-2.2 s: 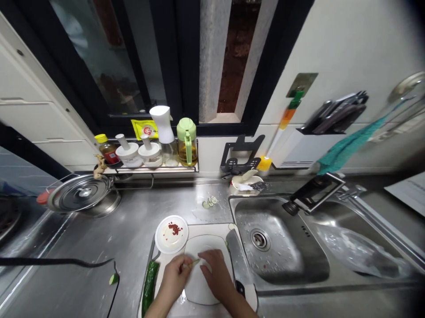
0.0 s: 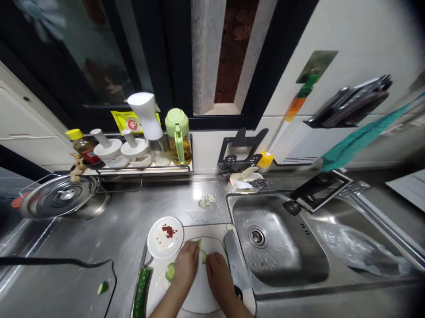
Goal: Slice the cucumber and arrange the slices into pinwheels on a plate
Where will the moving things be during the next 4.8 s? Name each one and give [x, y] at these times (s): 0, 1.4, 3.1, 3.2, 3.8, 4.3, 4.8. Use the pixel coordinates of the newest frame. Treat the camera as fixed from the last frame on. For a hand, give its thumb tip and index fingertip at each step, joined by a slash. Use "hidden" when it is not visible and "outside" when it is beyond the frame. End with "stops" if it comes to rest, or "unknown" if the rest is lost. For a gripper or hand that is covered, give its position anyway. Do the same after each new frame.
thin cucumber slice: hidden hidden [197, 270] [200, 270] [202, 262] [201, 253] [201, 251]
left hand: [196, 246]/[201, 244] [166, 269]/[168, 260] [197, 259]/[197, 270] [199, 263]/[197, 269] [199, 264]/[194, 260] [195, 257]/[196, 257] [194, 255]/[197, 255]
right hand: [210, 261]/[205, 262] [218, 280]/[208, 272] [202, 268]/[200, 272] [203, 269]/[202, 272] [208, 260]/[208, 266] [208, 246]/[207, 250] [207, 242]/[207, 245]

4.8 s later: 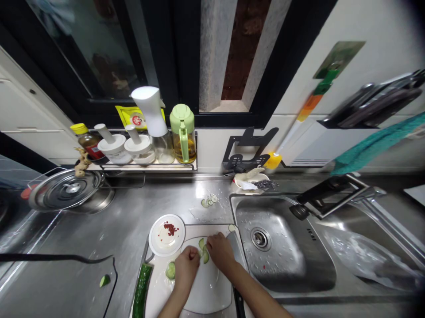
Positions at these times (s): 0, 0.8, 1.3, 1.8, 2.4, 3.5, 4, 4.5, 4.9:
thin cucumber slice: hidden hidden hidden hidden [171, 269] [177, 277] [192, 276] [210, 281] [217, 278]
left hand: [195, 255]/[198, 255] [197, 254]/[201, 259] [167, 265]/[170, 258] [165, 272]/[169, 266] [165, 271]/[169, 264] [172, 276]/[173, 280] [191, 263]/[189, 275] [208, 277]/[205, 272] [211, 277]/[211, 279]
right hand: [209, 242]/[208, 246] [210, 243]/[208, 246] [216, 262]/[214, 267] [213, 279]/[211, 285] [212, 282]/[209, 288] [190, 279]/[183, 270] [198, 273]/[197, 280] [215, 283]/[213, 288] [225, 275]/[223, 276]

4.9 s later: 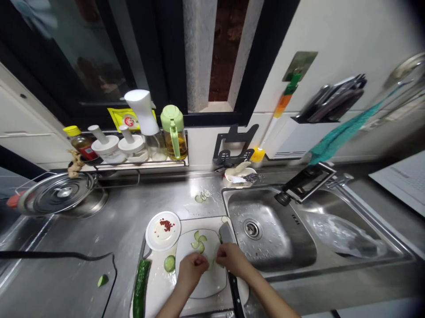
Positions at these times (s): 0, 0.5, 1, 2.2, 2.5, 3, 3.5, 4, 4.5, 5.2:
thin cucumber slice: hidden hidden hidden hidden hidden hidden hidden [170, 262] [176, 265] [193, 268]
left hand: [207, 263]/[207, 265] [206, 261]/[210, 262] [206, 259]/[210, 261] [207, 263]/[212, 266] [189, 259]/[192, 253] [165, 265]/[166, 257] [165, 264]/[167, 258] [164, 262]/[167, 264] [173, 265]/[170, 271] [193, 261]/[190, 265]
right hand: [219, 260]/[218, 261] [220, 248]/[217, 251] [223, 254]/[219, 254] [226, 276]/[214, 259] [223, 274]/[215, 258] [215, 278]/[207, 264] [212, 281]/[203, 267] [204, 280]/[197, 268] [186, 264]/[178, 255] [196, 270]/[195, 271]

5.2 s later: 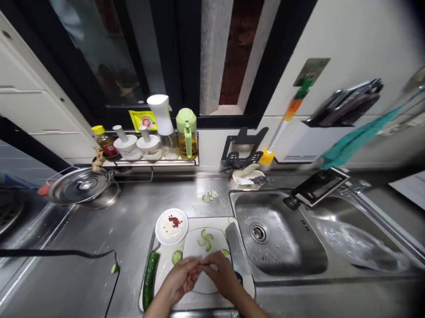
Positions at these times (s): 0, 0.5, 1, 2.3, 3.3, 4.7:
thin cucumber slice: [201, 263] [218, 269] [221, 257] stops
thin cucumber slice: hidden hidden hidden hidden [177, 256] [199, 262]
left hand: [201, 256]/[197, 261] [213, 262]/[211, 263] [214, 250]/[218, 252] [215, 246]/[216, 250] [172, 259]/[174, 250] [198, 254]/[195, 264]
right hand: [204, 265]/[203, 266] [224, 271]/[217, 273] [230, 264]/[224, 265] [228, 260]/[223, 262] [220, 278]/[216, 281] [204, 263]/[201, 266]

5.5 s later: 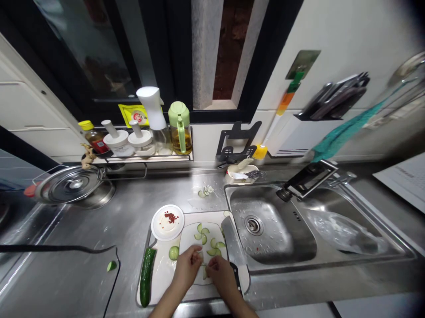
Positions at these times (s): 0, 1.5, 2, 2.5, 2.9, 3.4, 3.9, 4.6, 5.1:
thin cucumber slice: hidden hidden hidden hidden [173, 253] [178, 255] [186, 255] [200, 258] [202, 263]
left hand: [201, 256]/[203, 250] [198, 268]/[204, 271] [198, 268]/[203, 271] [170, 255]/[171, 245] [170, 254]/[173, 252] [179, 255]/[175, 259] [186, 247]/[185, 259] [199, 261]/[197, 256] [199, 268]/[197, 270]
right hand: [211, 269]/[208, 268] [210, 287]/[204, 284] [210, 287]/[205, 286] [214, 285]/[206, 283] [211, 286]/[204, 287] [194, 263]/[188, 252] [193, 254]/[193, 257] [207, 256]/[204, 260] [208, 257]/[206, 261]

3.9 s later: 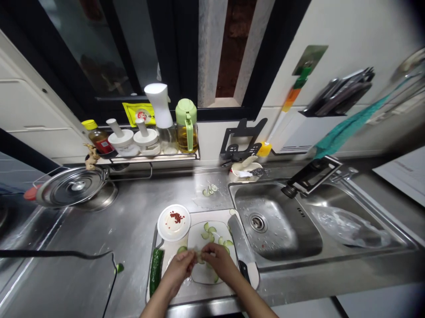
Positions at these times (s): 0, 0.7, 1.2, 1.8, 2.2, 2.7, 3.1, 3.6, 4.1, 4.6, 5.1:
thin cucumber slice: [199, 255] [212, 258] [213, 263] [214, 265] [213, 266] [213, 266] [211, 270] stops
thin cucumber slice: hidden hidden hidden hidden hidden hidden hidden [182, 252] [183, 253] [193, 252] [194, 250]
left hand: [196, 246]/[195, 259] [210, 261]/[207, 256] [209, 267]/[207, 270] [206, 271]/[209, 274] [205, 271]/[209, 271] [205, 270]/[209, 275] [184, 259]/[185, 253] [178, 255]/[180, 254] [182, 253]/[179, 254] [193, 252]/[192, 253] [195, 247]/[191, 243]
right hand: [203, 254]/[203, 257] [217, 255]/[215, 259] [217, 256]/[216, 260] [217, 256]/[216, 259] [214, 258]/[214, 257] [217, 259]/[218, 262] [227, 263]/[225, 266] [224, 270]/[222, 271] [210, 262]/[205, 263] [197, 248]/[197, 251] [200, 251]/[200, 255]

